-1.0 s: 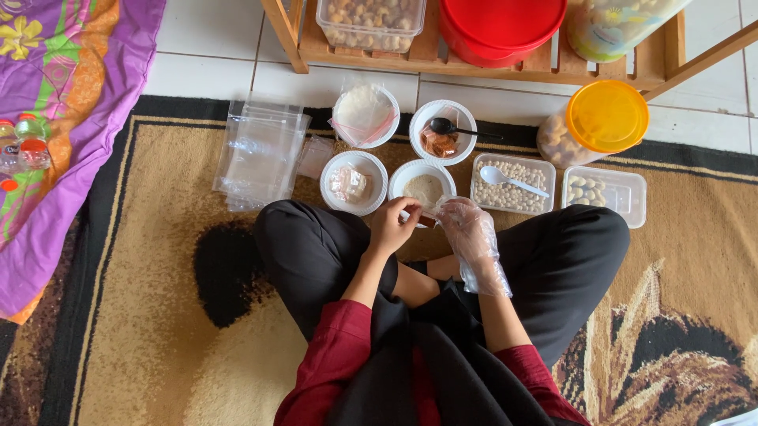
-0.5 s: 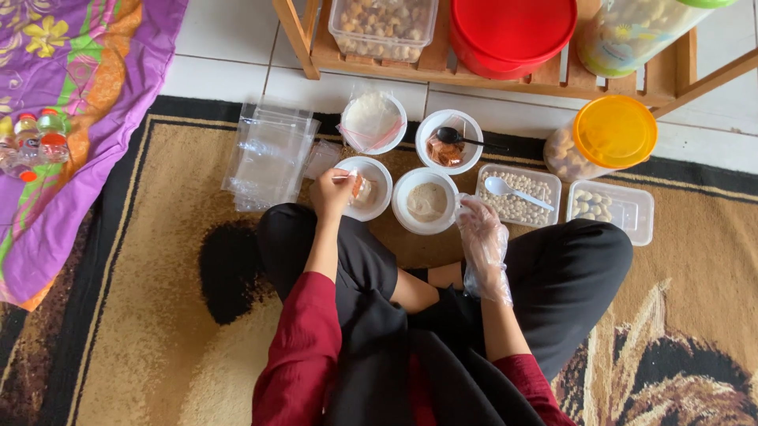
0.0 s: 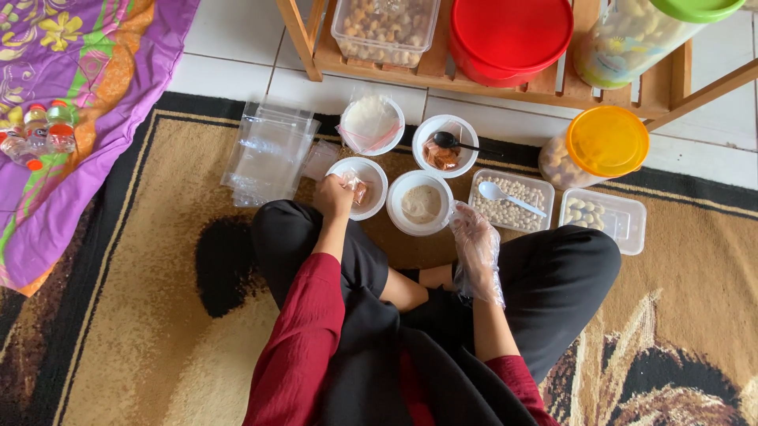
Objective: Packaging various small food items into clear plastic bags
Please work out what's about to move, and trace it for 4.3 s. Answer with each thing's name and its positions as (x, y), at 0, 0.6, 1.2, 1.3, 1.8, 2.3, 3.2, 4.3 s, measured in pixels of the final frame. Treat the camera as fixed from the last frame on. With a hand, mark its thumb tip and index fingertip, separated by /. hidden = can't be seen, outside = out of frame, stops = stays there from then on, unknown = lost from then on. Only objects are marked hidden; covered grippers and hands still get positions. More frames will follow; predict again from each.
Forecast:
small empty clear plastic bag: hidden hidden hidden hidden (333, 152) (332, 153) (324, 156) (318, 157)
left hand: (349, 186)/(342, 183) (355, 181)/(335, 174) (327, 166)/(323, 150) (327, 163)/(326, 148) (325, 164)/(324, 149) (315, 158)/(318, 151) (315, 164)/(315, 159) (307, 157)/(309, 158)
right hand: (455, 219)/(456, 206) (453, 220)/(453, 207) (457, 209)/(457, 205) (454, 209)/(455, 203) (452, 210)/(449, 201) (451, 213)/(449, 204) (454, 211)/(451, 205) (506, 197)/(508, 189)

